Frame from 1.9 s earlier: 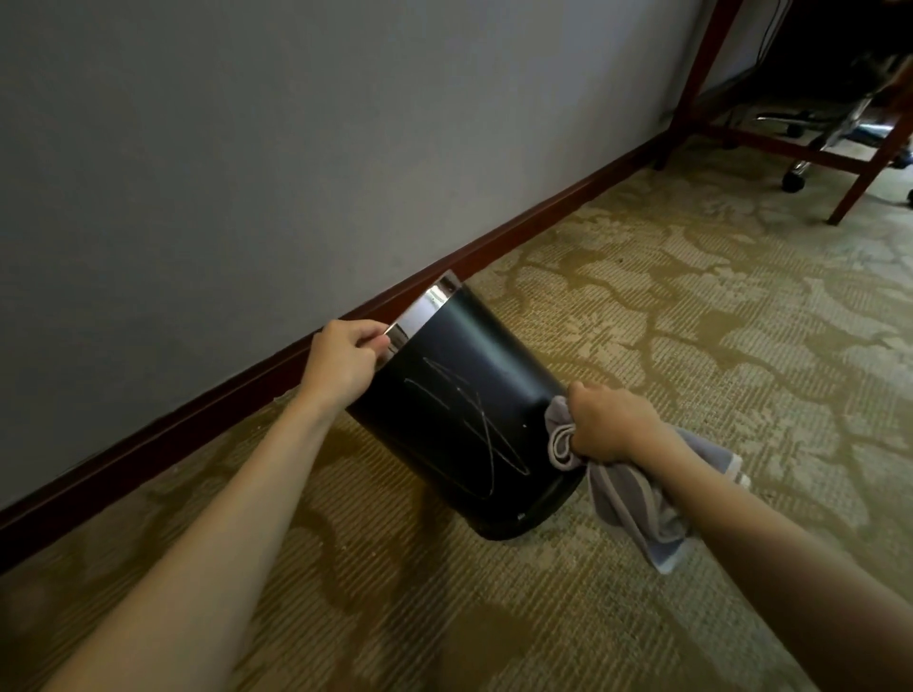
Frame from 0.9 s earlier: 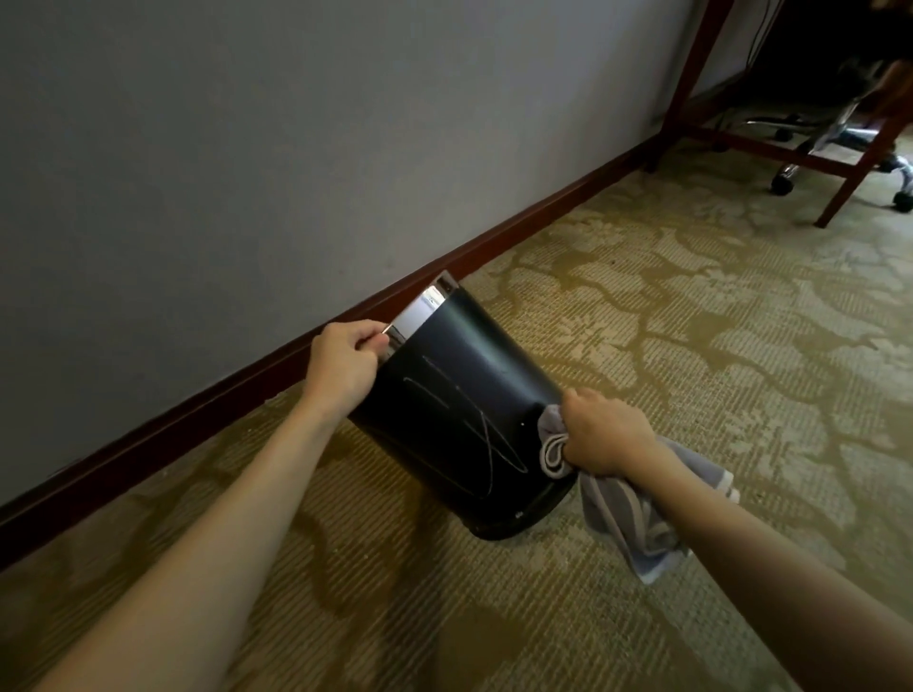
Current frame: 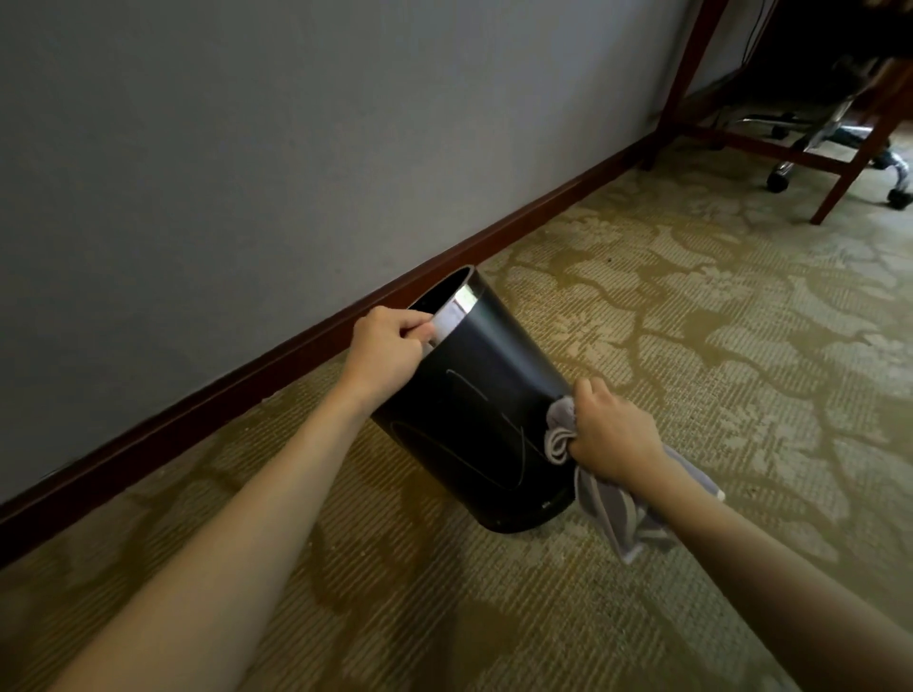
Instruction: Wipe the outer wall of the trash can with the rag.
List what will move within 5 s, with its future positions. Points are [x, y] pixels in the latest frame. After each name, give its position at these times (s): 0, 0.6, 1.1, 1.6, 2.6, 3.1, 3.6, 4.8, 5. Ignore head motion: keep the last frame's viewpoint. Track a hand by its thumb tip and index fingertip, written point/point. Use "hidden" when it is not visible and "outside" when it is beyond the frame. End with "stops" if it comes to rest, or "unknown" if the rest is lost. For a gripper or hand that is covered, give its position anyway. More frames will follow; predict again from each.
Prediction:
black trash can with silver rim: [478, 402] [470, 414] [455, 402] [470, 411] [476, 388] [477, 386] [498, 382] [438, 424] [451, 428]
gray-purple rag with white trim: [613, 482] [524, 414] [596, 495] [528, 418] [611, 472] [616, 464] [639, 473] [564, 478] [536, 407]
left hand: [431, 325]/[448, 325] [458, 333]/[485, 340] [402, 328]/[416, 339] [472, 329]/[486, 333] [383, 344]/[395, 335] [381, 365]/[401, 357] [393, 377]/[415, 378] [382, 320]/[402, 330] [398, 323]/[420, 338]
right hand: [578, 424]/[580, 408] [493, 361]/[501, 331] [560, 437]/[564, 420] [501, 361]/[509, 337] [581, 411]/[588, 395] [585, 403]/[592, 385] [609, 415]/[615, 400] [535, 429]/[549, 425] [504, 360]/[517, 357]

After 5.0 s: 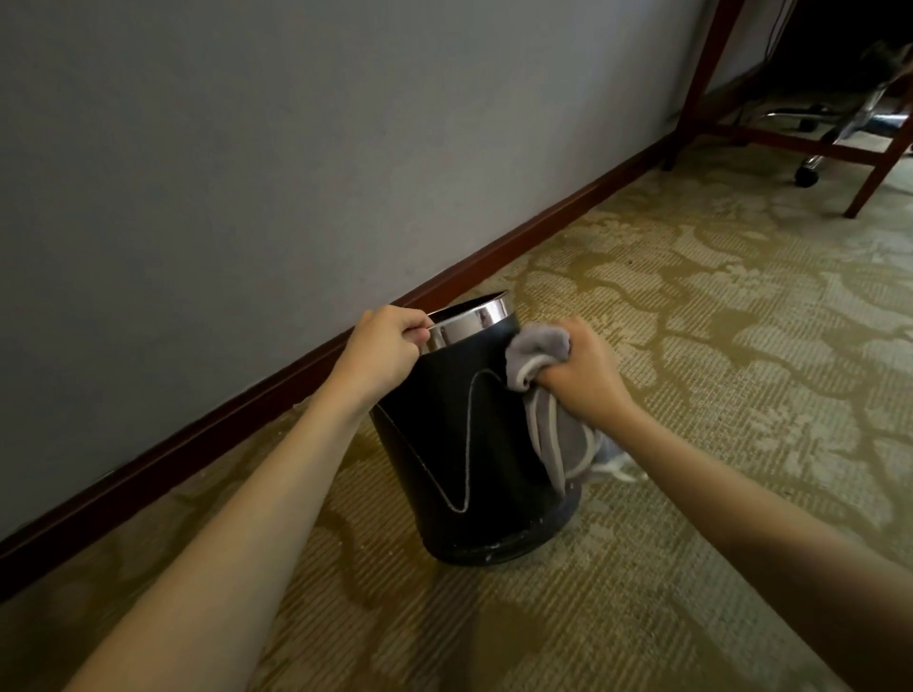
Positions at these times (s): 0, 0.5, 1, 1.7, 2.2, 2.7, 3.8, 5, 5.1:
black trash can with silver rim: [474, 428] [448, 421] [472, 425] [480, 421] [449, 413] [475, 423] [459, 409] [492, 399] [502, 398]
gray-purple rag with white trim: [556, 407] [590, 488] [533, 383] [550, 398] [575, 470] [529, 377] [577, 441] [594, 419] [598, 388]
left hand: [421, 328]/[442, 342] [385, 329]/[405, 342] [420, 329]/[441, 341] [454, 323]/[471, 331] [411, 319]/[425, 326] [450, 320]/[467, 321] [432, 318]/[449, 323] [426, 350]/[449, 351] [450, 340]/[470, 338]
right hand: [524, 361]/[536, 358] [556, 442]/[556, 438] [500, 335]/[515, 328] [521, 363]/[534, 355] [542, 488]/[533, 460] [506, 383]/[491, 357] [516, 465]/[506, 454] [557, 433]/[545, 414] [561, 393]/[548, 373]

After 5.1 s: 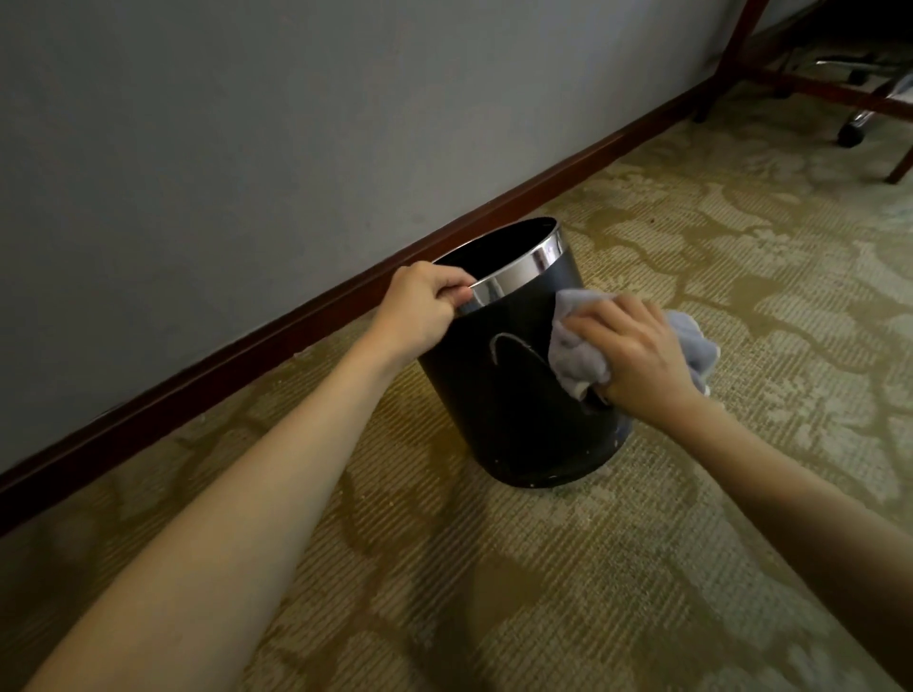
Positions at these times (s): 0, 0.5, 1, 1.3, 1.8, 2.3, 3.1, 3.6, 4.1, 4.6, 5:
black trash can with silver rim: [516, 354] [504, 348] [508, 349] [488, 345] [508, 348] [510, 347] [528, 353] [530, 349] [529, 353] [540, 359] [516, 354]
gray-purple rag with white trim: [621, 348] [642, 415] [588, 298] [618, 371] [606, 322] [630, 411] [628, 417] [614, 405] [607, 344] [650, 437] [596, 375]
left hand: [463, 289]/[486, 288] [434, 282]/[454, 293] [443, 290]/[462, 289] [422, 286]/[443, 293] [482, 285]/[504, 286] [475, 280]/[498, 279] [525, 304]/[534, 294] [532, 300]/[542, 295] [527, 293]/[543, 304] [545, 301]/[560, 303] [498, 304]/[517, 308]
right hand: [580, 352]/[567, 330] [602, 425]/[594, 403] [557, 304]/[540, 269] [570, 379]/[565, 359] [577, 330]/[564, 297] [573, 421]/[564, 399] [565, 453]/[543, 433] [546, 436]/[526, 414] [598, 321]/[593, 291] [626, 380]/[624, 371] [584, 321]/[596, 310]

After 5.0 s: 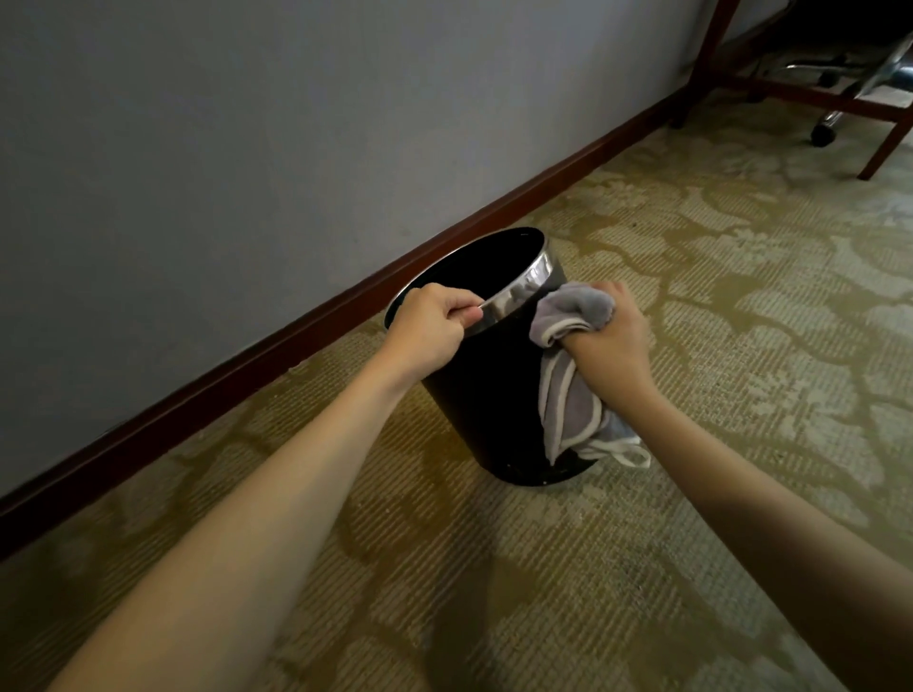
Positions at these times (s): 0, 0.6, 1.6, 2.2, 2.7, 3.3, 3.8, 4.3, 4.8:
black trash can with silver rim: [496, 357] [472, 338] [438, 350] [514, 371] [533, 376] [416, 345] [417, 339] [391, 336] [368, 352]
gray-purple rag with white trim: [573, 374] [570, 414] [519, 395] [570, 337] [649, 450] [479, 436] [506, 375] [484, 359] [493, 401]
left hand: [477, 310]/[496, 313] [407, 295]/[416, 317] [346, 325]/[359, 346] [427, 335]/[451, 343] [462, 342]/[483, 357] [332, 360]/[366, 365] [338, 348]/[370, 345] [284, 349]/[317, 347] [245, 404]/[271, 382]
right hand: [560, 322]/[570, 312] [557, 378]/[561, 352] [511, 360]/[509, 332] [548, 294]/[557, 245] [633, 393]/[627, 388] [494, 396]/[494, 381] [497, 327]/[508, 320] [470, 314]/[469, 294] [473, 358]/[462, 344]

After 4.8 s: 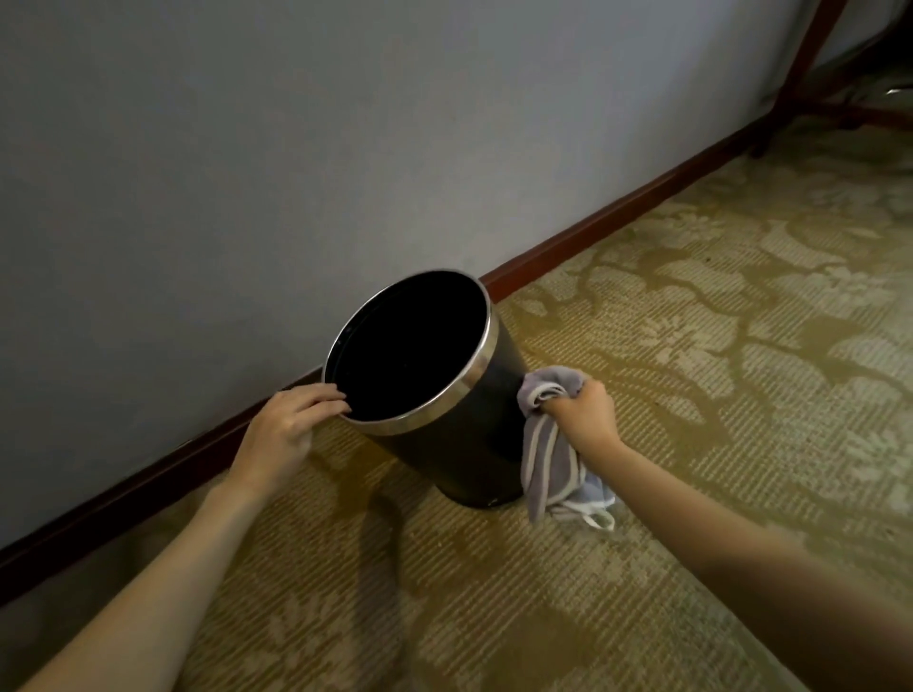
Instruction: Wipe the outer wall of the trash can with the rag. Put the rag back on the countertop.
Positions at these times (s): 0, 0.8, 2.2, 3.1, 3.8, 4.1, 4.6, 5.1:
black trash can with silver rim: [434, 385] [423, 397] [419, 429] [421, 419] [449, 402] [476, 401] [508, 421] [520, 422]
gray-purple rag with white trim: [559, 445] [531, 412] [556, 438] [494, 410] [583, 527] [613, 536] [706, 451] [706, 397]
left hand: [317, 428]/[343, 409] [463, 369]/[464, 362] [375, 429]/[384, 427] [331, 365]/[344, 374] [418, 325]/[428, 338] [472, 315]/[471, 316] [600, 415]/[591, 412] [606, 388]/[603, 388]
right hand: [539, 399]/[529, 385] [512, 362]/[509, 337] [522, 391]/[526, 385] [474, 388]/[462, 355] [543, 524]/[533, 500] [587, 529]/[562, 512] [702, 409]/[694, 384] [713, 341]/[715, 316]

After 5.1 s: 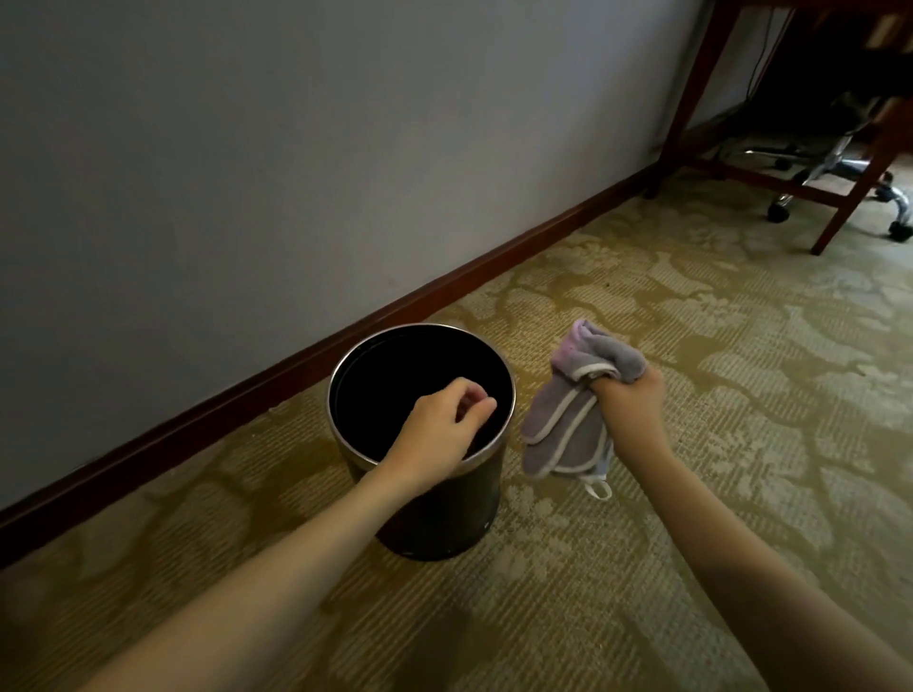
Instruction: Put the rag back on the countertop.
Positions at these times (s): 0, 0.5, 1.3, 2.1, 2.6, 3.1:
gray-purple rag with white trim: [576, 404] outside hidden hidden hidden hidden
left hand: [493, 398]/[492, 398] outside/[508, 111] unknown
right hand: [580, 356]/[582, 336] outside unknown

